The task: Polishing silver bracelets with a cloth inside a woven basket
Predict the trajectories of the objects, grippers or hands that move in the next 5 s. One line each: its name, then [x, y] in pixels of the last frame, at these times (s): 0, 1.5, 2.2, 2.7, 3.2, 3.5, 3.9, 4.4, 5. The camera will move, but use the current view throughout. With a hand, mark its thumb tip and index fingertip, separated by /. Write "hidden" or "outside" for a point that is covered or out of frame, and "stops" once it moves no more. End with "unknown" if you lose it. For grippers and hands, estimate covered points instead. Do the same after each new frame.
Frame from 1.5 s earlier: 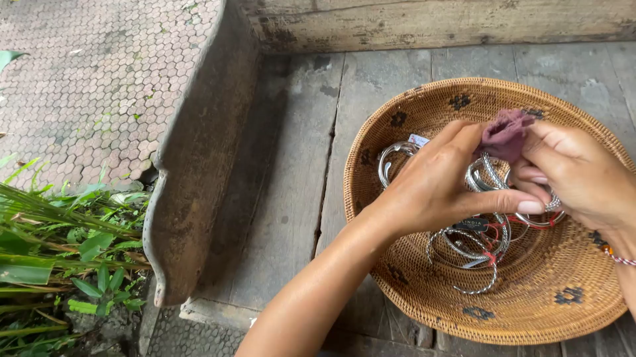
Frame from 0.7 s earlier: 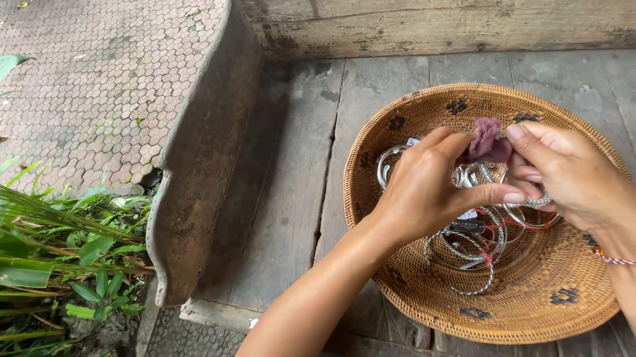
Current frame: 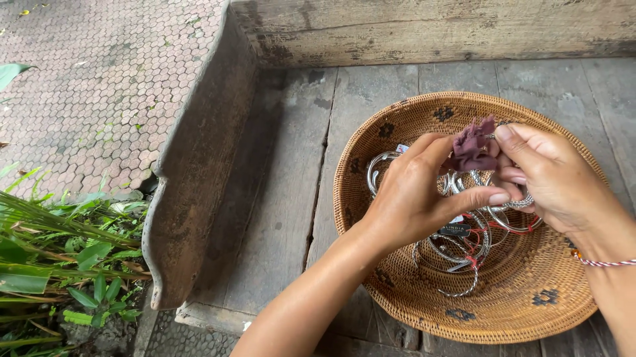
purple polishing cloth: [474, 147] [484, 155] [476, 165] [480, 167] [492, 157] [468, 156] [486, 147] [480, 142] [474, 147]
thick braided silver cuff: [505, 180] [506, 170] [500, 172] [500, 177] [501, 171] [486, 193] [507, 165] [488, 180] [489, 182]
left hand: [500, 203]/[475, 152] [488, 186]/[472, 139] [485, 194]/[478, 130] [485, 198]/[482, 132] [498, 194]/[489, 116] [486, 175]/[481, 128] [498, 198]/[491, 117] [502, 221]/[490, 113] [502, 220]/[486, 118]
right hand: [499, 130]/[483, 153] [504, 121]/[488, 134] [497, 131]/[491, 153] [494, 132]/[476, 149] [507, 124]/[495, 139] [478, 165]/[476, 170] [525, 107]/[512, 132] [497, 124]/[494, 155] [490, 133]/[478, 157]

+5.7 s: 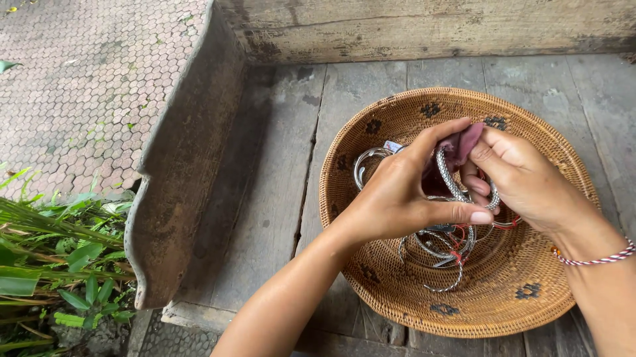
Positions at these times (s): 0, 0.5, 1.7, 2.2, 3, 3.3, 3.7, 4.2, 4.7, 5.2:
purple polishing cloth: [457, 147] [442, 146] [439, 147] [459, 144] [448, 138] [449, 138] [446, 135] [448, 147] [447, 142] [447, 140]
thick braided silver cuff: [466, 180] [475, 166] [477, 155] [480, 161] [480, 160] [476, 163] [472, 162] [471, 175] [476, 173] [482, 160]
left hand: [482, 223]/[471, 121] [477, 198]/[450, 121] [430, 155]/[441, 136] [464, 177]/[465, 116] [442, 148]/[432, 143] [452, 163]/[452, 118] [443, 150]/[418, 155] [444, 155]/[456, 132] [445, 162]/[441, 150] [454, 163]/[439, 160]
right hand: [465, 141]/[466, 167] [477, 125]/[468, 149] [489, 115]/[479, 156] [495, 114]/[485, 136] [482, 124]/[451, 140] [495, 118]/[461, 127] [480, 126]/[447, 122] [469, 139]/[449, 156] [482, 131]/[449, 140] [497, 118]/[468, 134]

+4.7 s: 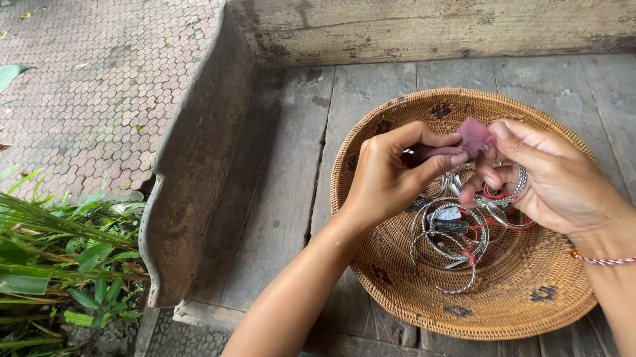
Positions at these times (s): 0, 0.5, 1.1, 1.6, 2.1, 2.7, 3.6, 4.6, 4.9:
purple polishing cloth: [463, 142] [464, 140] [435, 127] hidden hidden hidden [437, 142] [463, 141] [456, 139]
thick braided silver cuff: [493, 173] [499, 160] [488, 166] [459, 199] [448, 205] [453, 228] [436, 242] stops
smooth silver bangle: hidden hidden hidden [404, 180] [407, 184] [415, 182] [447, 166] [486, 154] [475, 156]
left hand: [460, 162]/[456, 149] [471, 162]/[455, 160] [430, 129]/[429, 133] [380, 154]/[381, 158] [419, 154]/[391, 160] [404, 162]/[396, 164] [431, 145]/[453, 127] [479, 183]/[485, 112] [472, 171]/[476, 117]
right hand: [497, 131]/[463, 140] [513, 117]/[482, 134] [500, 127]/[496, 156] [455, 170]/[445, 196] [449, 181]/[441, 202] [438, 203]/[434, 203] [470, 150]/[453, 155] [484, 139]/[459, 130] [477, 140]/[461, 147]

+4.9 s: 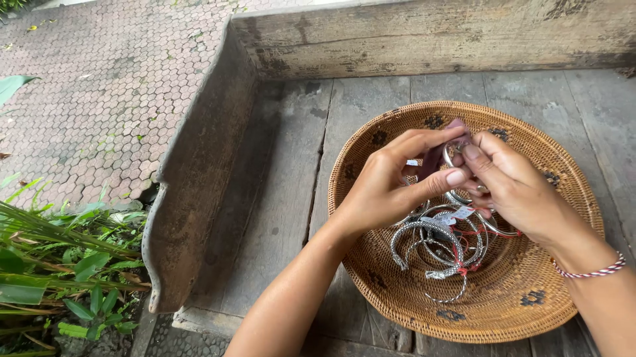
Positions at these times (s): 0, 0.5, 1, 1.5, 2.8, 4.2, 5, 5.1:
purple polishing cloth: [442, 149] [415, 162] [443, 159] [443, 153] [447, 145] [440, 145] [441, 141] [447, 143]
smooth silver bangle: [462, 165] [451, 180] [446, 180] [451, 172] [454, 166] [449, 177] [450, 173] [448, 171]
left hand: [457, 179]/[461, 128] [445, 166]/[452, 149] [448, 175]/[459, 146] [453, 172]/[456, 145] [465, 177]/[457, 137] [454, 166]/[439, 151] [447, 157]/[432, 154] [454, 162]/[447, 142]
right hand: [464, 149]/[450, 156] [448, 166]/[435, 191] [446, 170]/[457, 202] [450, 166]/[443, 181] [453, 163]/[436, 150] [453, 166]/[445, 177] [455, 164]/[441, 170] [455, 166]/[434, 146]

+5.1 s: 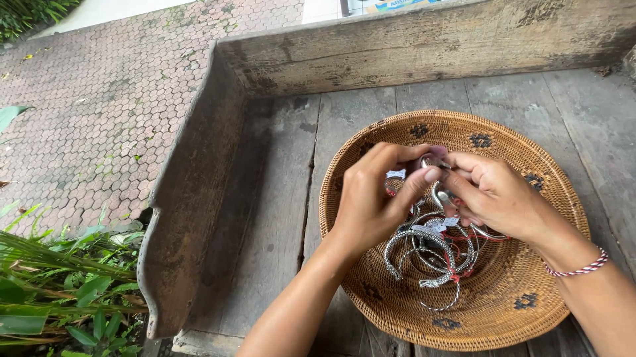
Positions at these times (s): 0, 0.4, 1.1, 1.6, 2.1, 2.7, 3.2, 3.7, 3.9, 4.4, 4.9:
purple polishing cloth: [427, 156] [421, 158] [427, 155] [437, 163] [418, 169] [417, 151] [434, 173] [436, 165] [433, 188] [431, 177] [444, 155]
smooth silver bangle: [435, 179] [437, 185] [436, 187] [438, 182] [435, 185] [431, 178] [449, 178] [463, 190] [464, 192] [463, 193] [457, 195]
left hand: [435, 174]/[428, 154] [427, 174]/[425, 157] [425, 171]/[419, 173] [435, 178]/[433, 155] [433, 177]/[429, 157] [414, 159]/[413, 154] [447, 194]/[449, 151] [440, 191]/[447, 179] [454, 200]/[459, 169] [450, 200]/[451, 191] [448, 193]/[455, 179]
right hand: [441, 176]/[420, 156] [443, 179]/[429, 185] [437, 183]/[426, 191] [443, 179]/[432, 189] [446, 193]/[432, 199] [439, 198]/[423, 152] [429, 212]/[432, 178] [442, 218]/[437, 192] [445, 220]/[450, 203] [442, 220]/[443, 196] [459, 154]/[431, 150]

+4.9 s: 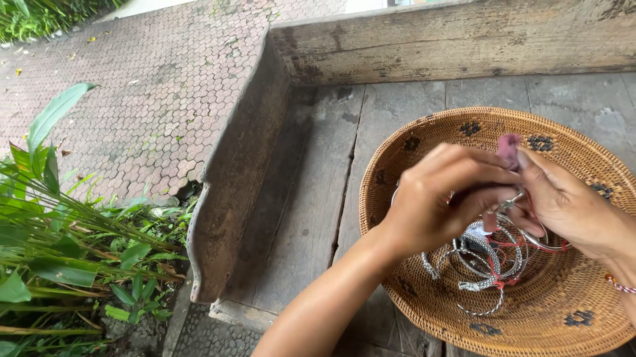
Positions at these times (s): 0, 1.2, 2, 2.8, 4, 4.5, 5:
purple polishing cloth: [506, 155] [538, 163] [497, 144] [499, 158] [490, 162] [484, 162] [469, 159]
smooth silver bangle: [509, 199] [518, 207] [495, 196] [479, 198] [484, 198] [479, 198] [469, 192]
left hand: [506, 195]/[516, 180] [535, 233]/[541, 195] [503, 185]/[495, 167] [491, 182]/[493, 167] [488, 183]/[480, 177] [488, 186]/[475, 180] [478, 174]/[467, 174]
right hand: [518, 156]/[483, 150] [549, 140]/[518, 193] [502, 182]/[473, 168] [482, 202]/[468, 188] [479, 195]/[463, 200] [480, 193]/[463, 201] [472, 214]/[455, 194]

